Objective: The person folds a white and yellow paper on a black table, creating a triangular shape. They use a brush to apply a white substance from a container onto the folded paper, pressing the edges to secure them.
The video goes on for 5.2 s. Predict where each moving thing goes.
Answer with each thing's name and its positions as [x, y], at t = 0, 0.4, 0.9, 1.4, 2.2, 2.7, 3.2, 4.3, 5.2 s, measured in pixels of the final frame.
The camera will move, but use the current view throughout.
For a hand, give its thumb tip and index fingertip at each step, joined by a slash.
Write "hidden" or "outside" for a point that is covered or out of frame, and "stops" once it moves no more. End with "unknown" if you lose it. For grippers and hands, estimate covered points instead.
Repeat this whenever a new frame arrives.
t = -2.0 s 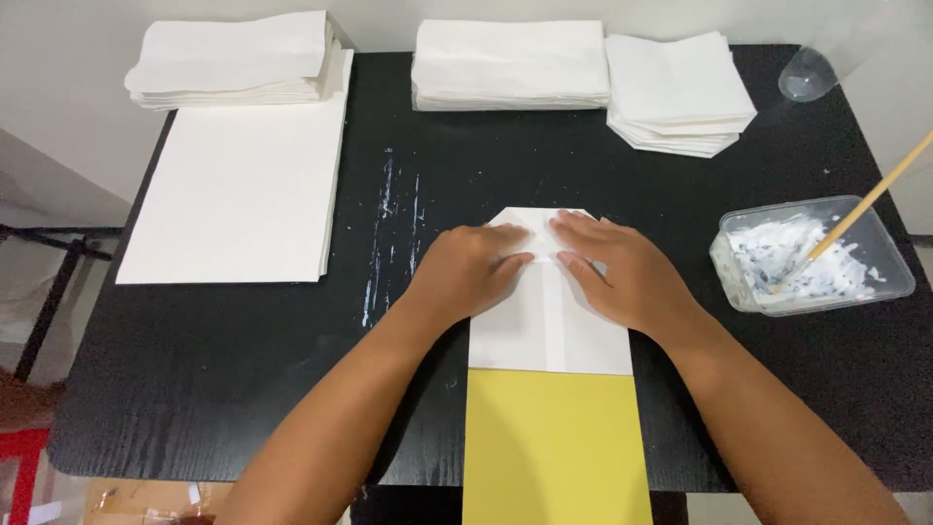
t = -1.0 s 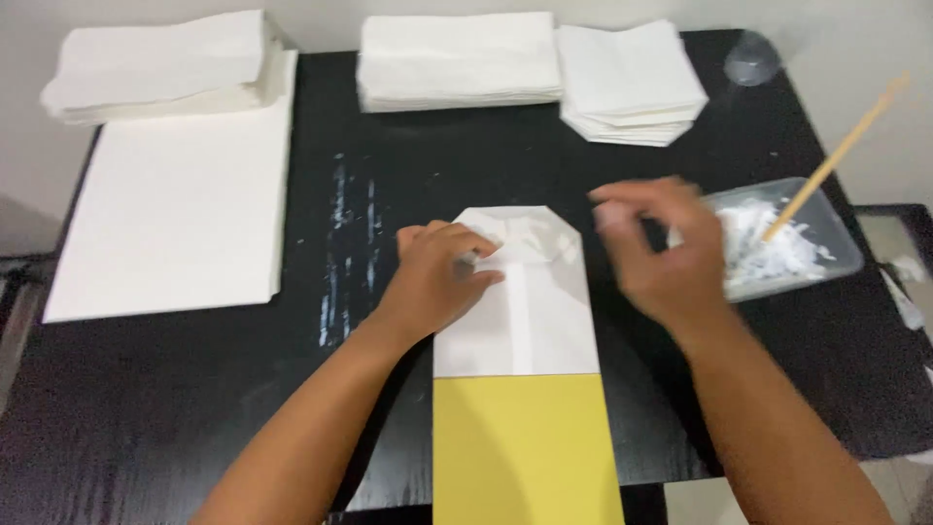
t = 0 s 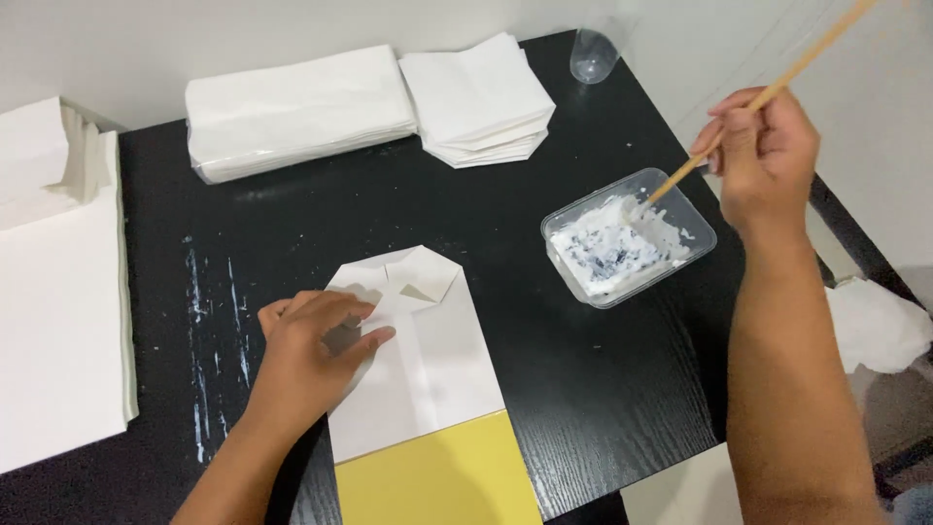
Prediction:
long wooden glue brush: [751, 109] [777, 103] [774, 107] [780, 116] [766, 132] [674, 154] [338, 235] [313, 257] [312, 271]
left hand: [391, 340]/[375, 318] [390, 340]/[375, 321] [391, 340]/[376, 321] [390, 342]/[376, 320] [386, 338]/[376, 310] [404, 335]/[404, 293] [461, 395]/[435, 332] [461, 394]/[431, 346] [460, 394]/[430, 346]
right hand: [732, 103]/[713, 114] [751, 102]/[727, 110] [734, 116]/[742, 133] [750, 114]/[746, 139] [809, 81]/[791, 101] [765, 89]/[733, 111] [462, 187]/[472, 188] [425, 242]/[432, 240] [449, 236]/[458, 227]

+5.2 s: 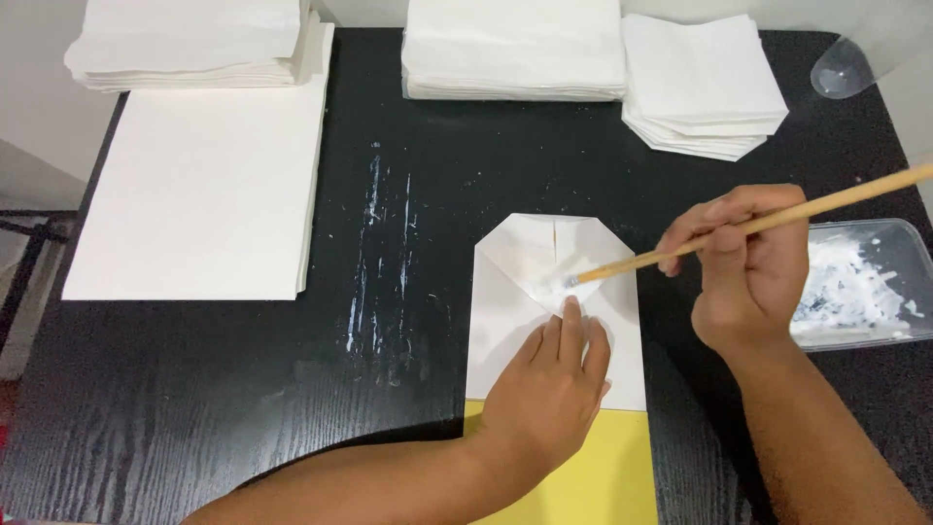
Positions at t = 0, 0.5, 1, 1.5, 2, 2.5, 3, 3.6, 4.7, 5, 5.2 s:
long wooden glue brush: [746, 227] [747, 233] [745, 240] [753, 239] [752, 241] [734, 256] [744, 250] [760, 196] [754, 232] stops
left hand: [606, 383]/[594, 325] [488, 256]/[545, 268] [508, 246]/[554, 263] [500, 266]/[557, 300] [498, 264]/[555, 297] [498, 258]/[550, 287] stops
right hand: [724, 226]/[722, 218] [707, 241]/[703, 233] [688, 248]/[686, 241] [707, 249]/[706, 242] [726, 240]/[720, 237] [677, 266]/[676, 256] [737, 242]/[735, 240] [715, 183]/[721, 197] [739, 215]/[743, 216] [683, 249]/[685, 240] [693, 243]/[694, 238]

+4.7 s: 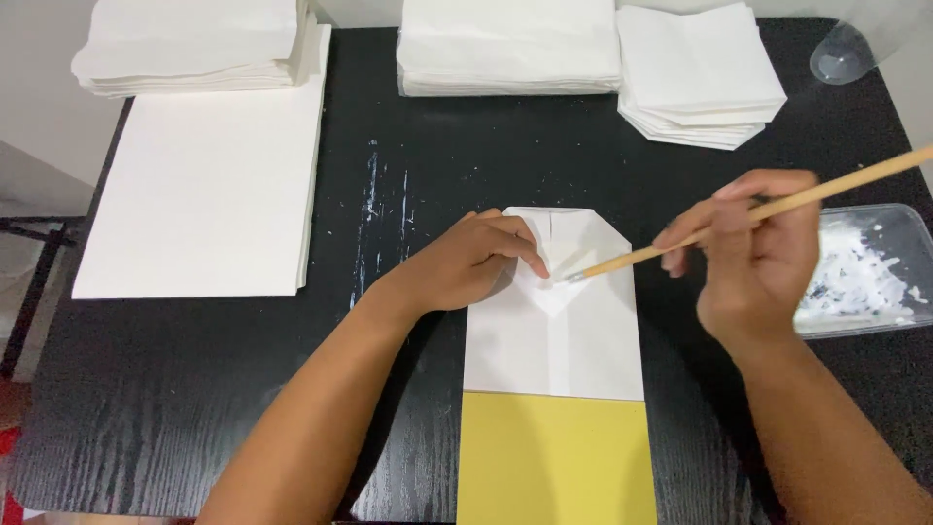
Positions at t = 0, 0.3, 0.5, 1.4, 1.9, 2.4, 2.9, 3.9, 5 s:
long wooden glue brush: [744, 217] [734, 224] [737, 220] [921, 200] outside [887, 228] [876, 248] stops
left hand: [488, 252]/[545, 282] [495, 251]/[547, 274] [492, 251]/[545, 280] [508, 259]/[547, 265] [521, 301]/[562, 244] [532, 319]/[552, 254] [512, 289]/[533, 245] [514, 284]/[528, 219] [517, 313]/[523, 212]
right hand: [730, 201]/[734, 202] [674, 236]/[676, 227] [684, 230]/[686, 225] outside outside outside [609, 291]/[582, 249] [598, 274]/[584, 233] [582, 293]/[572, 229]

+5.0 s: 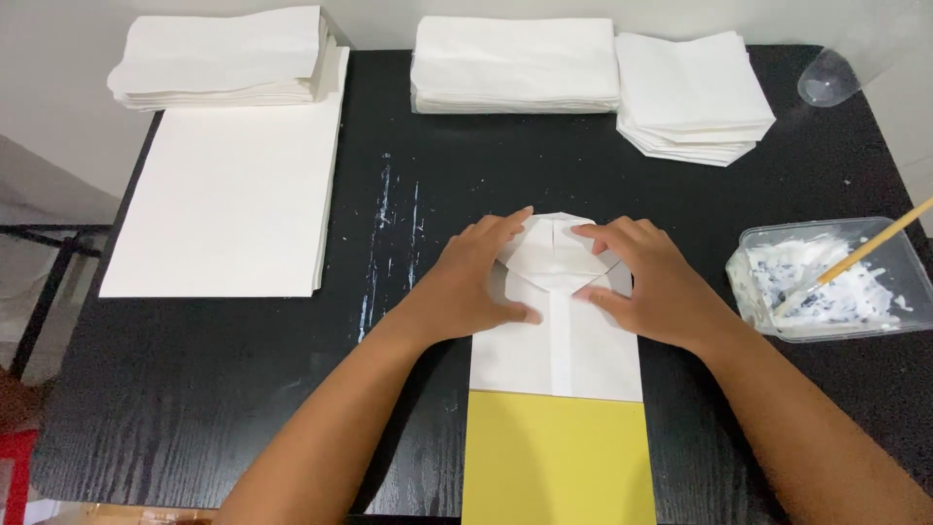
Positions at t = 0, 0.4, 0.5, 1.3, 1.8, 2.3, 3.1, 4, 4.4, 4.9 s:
left hand: [525, 313]/[531, 219] [528, 303]/[530, 219] [526, 294]/[532, 221] [524, 279]/[536, 222] [526, 273]/[554, 257] [547, 301]/[539, 265] [533, 315]/[518, 282] [530, 308]/[516, 284] [520, 304]/[507, 284] [542, 307]/[530, 270]
right hand: [586, 296]/[577, 237] [593, 289]/[581, 238] [594, 280]/[582, 232] [585, 272]/[583, 233] [584, 269]/[567, 254] [584, 299]/[576, 276] [596, 302]/[595, 291] [583, 280]/[562, 252] [600, 291]/[589, 275] [604, 297]/[596, 285]

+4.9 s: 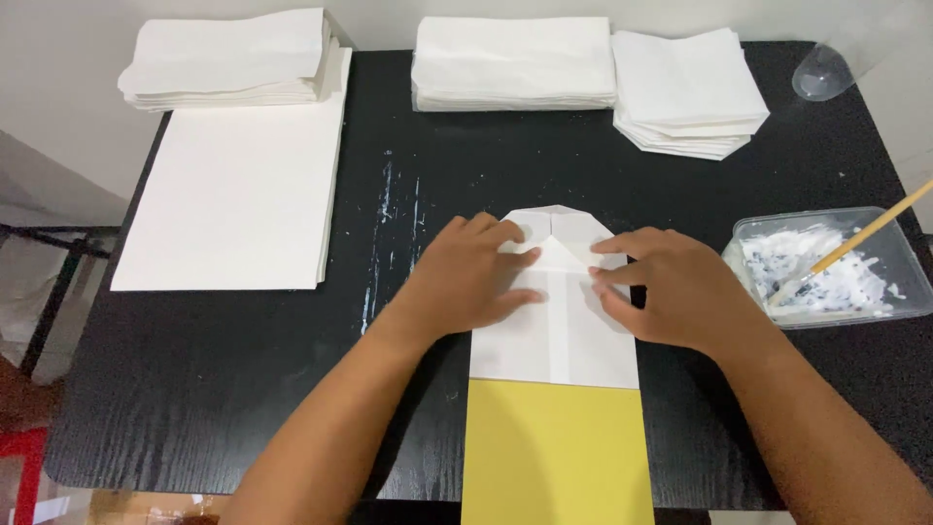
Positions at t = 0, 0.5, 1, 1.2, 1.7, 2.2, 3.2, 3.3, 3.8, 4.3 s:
long wooden glue brush: [853, 241] [853, 241] [853, 241] [853, 241] [853, 241] outside outside outside outside outside
left hand: [540, 296]/[530, 261] [524, 283]/[508, 270] [546, 300]/[541, 259] [536, 296]/[532, 262] [528, 271]/[544, 256] [552, 312]/[556, 258] [550, 340]/[557, 250] stops
right hand: [602, 287]/[594, 276] [583, 278]/[563, 251] [594, 291]/[589, 281] [718, 218]/[717, 230] outside outside outside outside stops

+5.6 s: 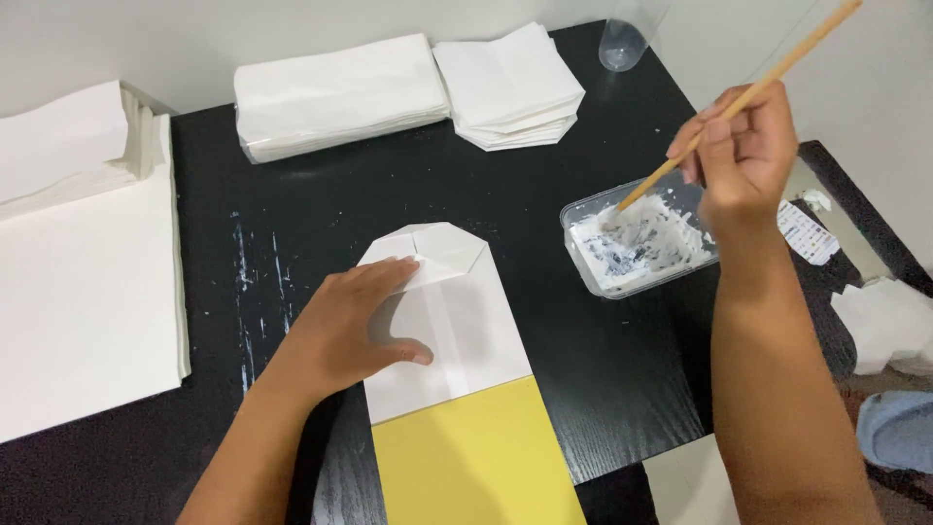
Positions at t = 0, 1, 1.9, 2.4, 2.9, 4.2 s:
white and yellow folded paper: [452, 382] [453, 385] [437, 369] stops
long wooden glue brush: [729, 114] [726, 138] [491, 178] [468, 191] [472, 193] [476, 189]
left hand: [429, 358]/[415, 267] [431, 349]/[431, 272] [452, 317]/[416, 244] [456, 320]/[420, 244] [457, 327]/[422, 245] [460, 329]/[425, 246]
right hand: [723, 112]/[721, 115] [798, 85]/[785, 72] [496, 154]/[511, 139] [473, 177]/[488, 163] [460, 180]/[469, 169] [457, 181]/[464, 171]

